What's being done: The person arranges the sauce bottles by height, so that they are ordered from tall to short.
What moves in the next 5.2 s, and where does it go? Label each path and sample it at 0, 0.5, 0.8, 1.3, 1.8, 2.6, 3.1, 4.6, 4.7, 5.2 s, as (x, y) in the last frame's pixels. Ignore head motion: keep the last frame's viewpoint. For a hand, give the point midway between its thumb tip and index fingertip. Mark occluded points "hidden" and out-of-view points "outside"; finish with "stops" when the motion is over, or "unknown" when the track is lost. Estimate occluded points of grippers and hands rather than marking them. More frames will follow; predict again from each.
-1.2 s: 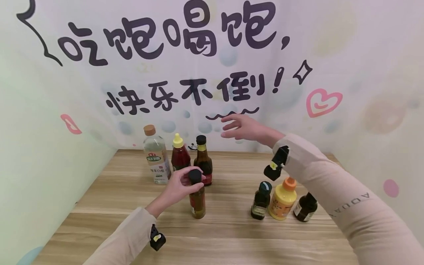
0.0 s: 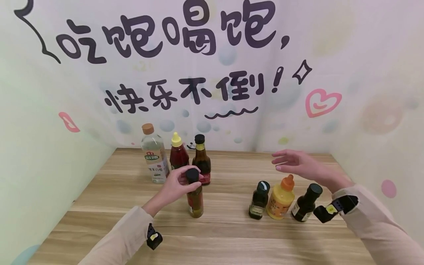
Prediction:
slim oil bottle with black cap: (195, 197) (195, 197) (195, 197) (195, 197) (194, 197) (194, 197) (196, 193) (222, 180) (224, 180) (228, 176)
left hand: (199, 177) (199, 177) (200, 177) (199, 177) (199, 177) (199, 178) (200, 174) (232, 162) (234, 162) (236, 157)
right hand: (272, 163) (278, 174) (279, 178) (280, 182) stops

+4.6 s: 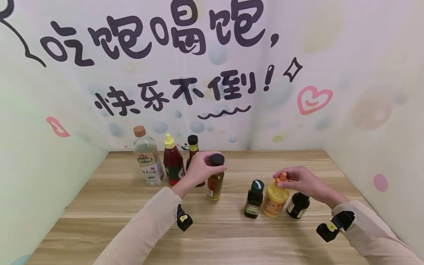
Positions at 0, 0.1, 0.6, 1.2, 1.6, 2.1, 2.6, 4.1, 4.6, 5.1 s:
slim oil bottle with black cap: (215, 180) (217, 180) (221, 176) (221, 171) (219, 169) (216, 167) stops
left hand: (225, 162) (226, 162) (229, 157) (228, 154) (225, 151) (220, 148) stops

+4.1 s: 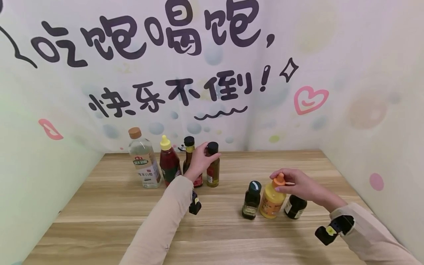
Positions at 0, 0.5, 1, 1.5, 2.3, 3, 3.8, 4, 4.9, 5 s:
yellow squeeze bottle with orange cap: (273, 197) (272, 197) (273, 198) (273, 190) (264, 170) (244, 165) (236, 170) stops
right hand: (272, 184) (272, 184) (274, 184) (274, 174) (262, 157) (242, 151) (233, 157) stops

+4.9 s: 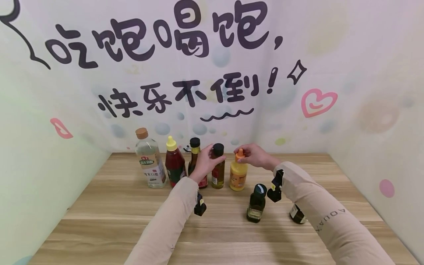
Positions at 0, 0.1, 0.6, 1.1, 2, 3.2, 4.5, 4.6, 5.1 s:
round dark bottle with white label: (297, 213) (297, 213) (297, 213) (297, 213) (297, 213) (297, 213) (312, 203) stops
left hand: (223, 151) (223, 151) (223, 152) (222, 151) (215, 149) (270, 189) (265, 192) stops
right hand: (235, 157) (235, 157) (235, 156) (238, 155) (258, 160) (300, 183) (301, 192) stops

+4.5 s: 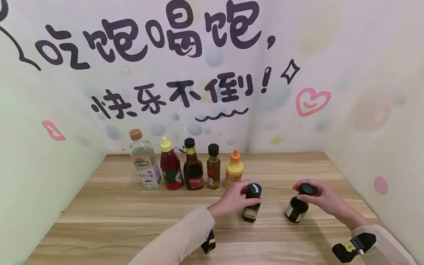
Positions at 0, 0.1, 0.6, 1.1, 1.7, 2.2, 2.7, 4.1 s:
small dark square bottle with blue-marked cap: (252, 203) (253, 203) (252, 203) (252, 203) (253, 200) (253, 190) (254, 180) (253, 175)
left hand: (259, 192) (259, 193) (260, 193) (260, 194) (260, 189) (260, 180) (262, 169) (260, 163)

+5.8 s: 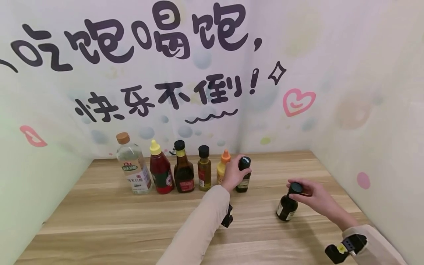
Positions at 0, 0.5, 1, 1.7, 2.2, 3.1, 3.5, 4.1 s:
round dark bottle with white label: (289, 202) (287, 198) (287, 184) (274, 176) (264, 175) (261, 175) stops
right hand: (287, 188) (286, 185) (285, 170) (272, 161) (261, 161) stops

